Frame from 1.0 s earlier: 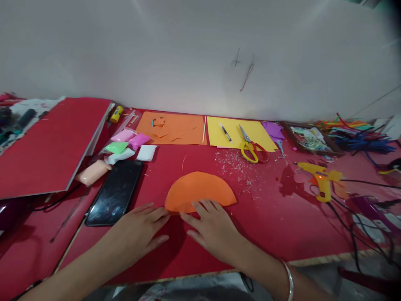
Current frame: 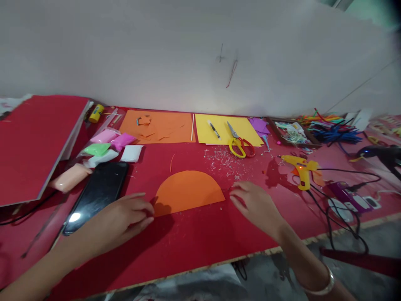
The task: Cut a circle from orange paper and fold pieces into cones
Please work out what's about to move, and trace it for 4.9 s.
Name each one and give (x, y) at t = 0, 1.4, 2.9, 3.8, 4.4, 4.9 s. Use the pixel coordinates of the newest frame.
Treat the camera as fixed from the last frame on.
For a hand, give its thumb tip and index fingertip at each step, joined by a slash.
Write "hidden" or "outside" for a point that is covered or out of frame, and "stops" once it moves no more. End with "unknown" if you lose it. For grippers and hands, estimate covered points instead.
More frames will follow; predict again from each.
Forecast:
orange paper cutout: (188, 191) (190, 183) (202, 193) stops
left hand: (150, 217)/(149, 223) (164, 196)/(161, 171) (187, 189)/(188, 172) (193, 170)/(195, 159) (194, 170)/(196, 159) (195, 177)/(199, 165)
right hand: (232, 196)/(227, 194) (214, 175)/(213, 184) (232, 186)/(221, 180) (224, 180)/(222, 173) (226, 183)/(221, 183) (228, 184)/(223, 184)

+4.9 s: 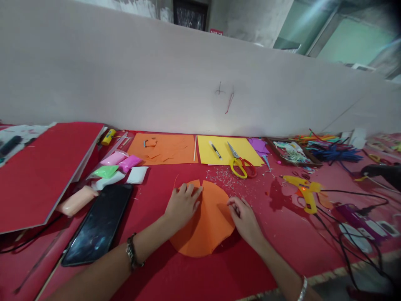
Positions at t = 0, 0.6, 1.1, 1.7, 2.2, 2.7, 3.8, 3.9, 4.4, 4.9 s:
orange paper cutout: (204, 220) (209, 220) (216, 219) (231, 224) (244, 219) (202, 179) (186, 197) (186, 198) (197, 213) (201, 219)
orange paper semicircle: hidden hidden hidden hidden (194, 219) (188, 235) stops
left hand: (199, 200)/(203, 187) (200, 209)/(203, 194) (206, 222)/(209, 204) (205, 222)/(209, 205) (205, 222)/(208, 204) (188, 199)/(195, 197) (185, 203)/(190, 203) (186, 202)/(189, 206) (193, 214)/(195, 214) (197, 221)/(195, 228)
right hand: (233, 207)/(228, 207) (239, 210)/(234, 210) (239, 221)/(235, 215) (251, 239)/(244, 241) (263, 230)/(257, 217) (215, 191)/(219, 172) (201, 223)/(188, 206) (201, 228)/(187, 210) (207, 207)/(205, 187) (204, 208)/(203, 188)

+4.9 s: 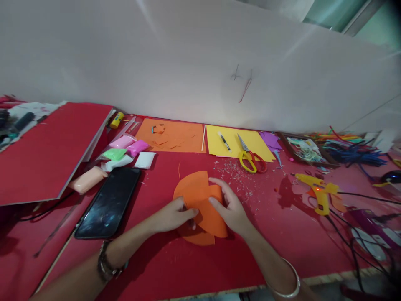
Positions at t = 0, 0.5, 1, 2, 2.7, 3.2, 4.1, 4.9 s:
orange paper cutout: (208, 209) (207, 214) (205, 217) (209, 211) (208, 208) (208, 207) (208, 206) (210, 235)
left hand: (204, 211)/(200, 217) (202, 205)/(197, 215) (202, 205)/(204, 208) (206, 208)/(201, 220) (202, 197)/(195, 208) (196, 192)/(190, 203) (195, 189)/(187, 203) (202, 209)/(200, 214)
right hand: (211, 198)/(211, 179) (210, 200)/(207, 187) (208, 204)/(204, 193) (213, 199)/(214, 180) (211, 200)/(217, 176) (211, 200)/(215, 176) (216, 190)/(208, 189) (201, 214)/(210, 224)

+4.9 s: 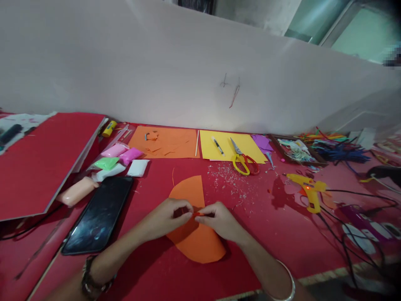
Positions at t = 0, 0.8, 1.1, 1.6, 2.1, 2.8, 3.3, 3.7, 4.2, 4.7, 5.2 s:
orange paper cutout: (204, 241) (192, 229) (192, 216) (194, 231) (195, 214) (198, 229) (190, 222) (189, 213) (197, 227) (202, 189) (199, 193)
left hand: (195, 215)/(194, 220) (185, 212)/(178, 225) (178, 206)/(172, 218) (187, 218)/(181, 230) (182, 206)/(185, 204) (159, 185)/(162, 186) (191, 204)/(183, 213) (179, 200)/(175, 208) (187, 201)/(189, 206) (187, 187)/(185, 196) (206, 209)/(179, 204)
right hand: (195, 220)/(204, 230) (210, 218)/(228, 228) (223, 199)/(211, 195) (213, 212)/(211, 217) (206, 209)/(205, 210) (214, 209)/(223, 222) (206, 204)/(205, 210) (225, 187)/(219, 186) (199, 208)/(204, 215) (217, 183)/(212, 185) (200, 206)/(206, 190)

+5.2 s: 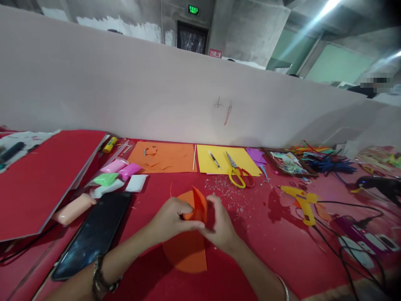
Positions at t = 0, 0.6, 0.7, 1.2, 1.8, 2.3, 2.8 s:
orange paper cutout: (197, 207) (195, 208) (195, 210) (199, 224) (192, 231) stops
left hand: (204, 223)/(178, 219) (180, 200)/(166, 214) (175, 194)/(172, 196) (186, 197)/(190, 190) (192, 196)/(180, 209) (189, 193)/(179, 206) (188, 191)/(178, 205)
right hand: (199, 220)/(204, 205) (213, 203)/(213, 211) (212, 205)/(212, 214) (215, 210)/(212, 220) (215, 205)/(212, 215) (207, 208)/(212, 220) (207, 208)/(216, 221)

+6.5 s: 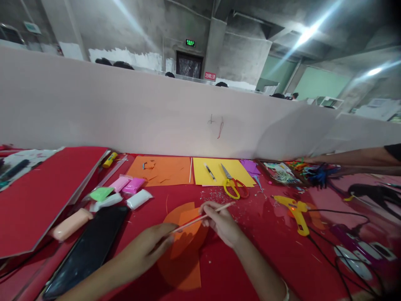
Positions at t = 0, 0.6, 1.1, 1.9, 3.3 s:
orange paper cutout: (191, 234) (191, 234) (191, 234) (188, 228) (192, 217)
thin pale pink stick: (203, 217) (176, 212) (148, 193) (112, 170) (112, 170)
left hand: (174, 237)/(183, 236) (143, 210)/(146, 212) unknown
right hand: (207, 208)/(203, 211) (209, 213)/(205, 213) (207, 216)/(204, 210) (199, 229)/(200, 206) (208, 211)/(205, 202)

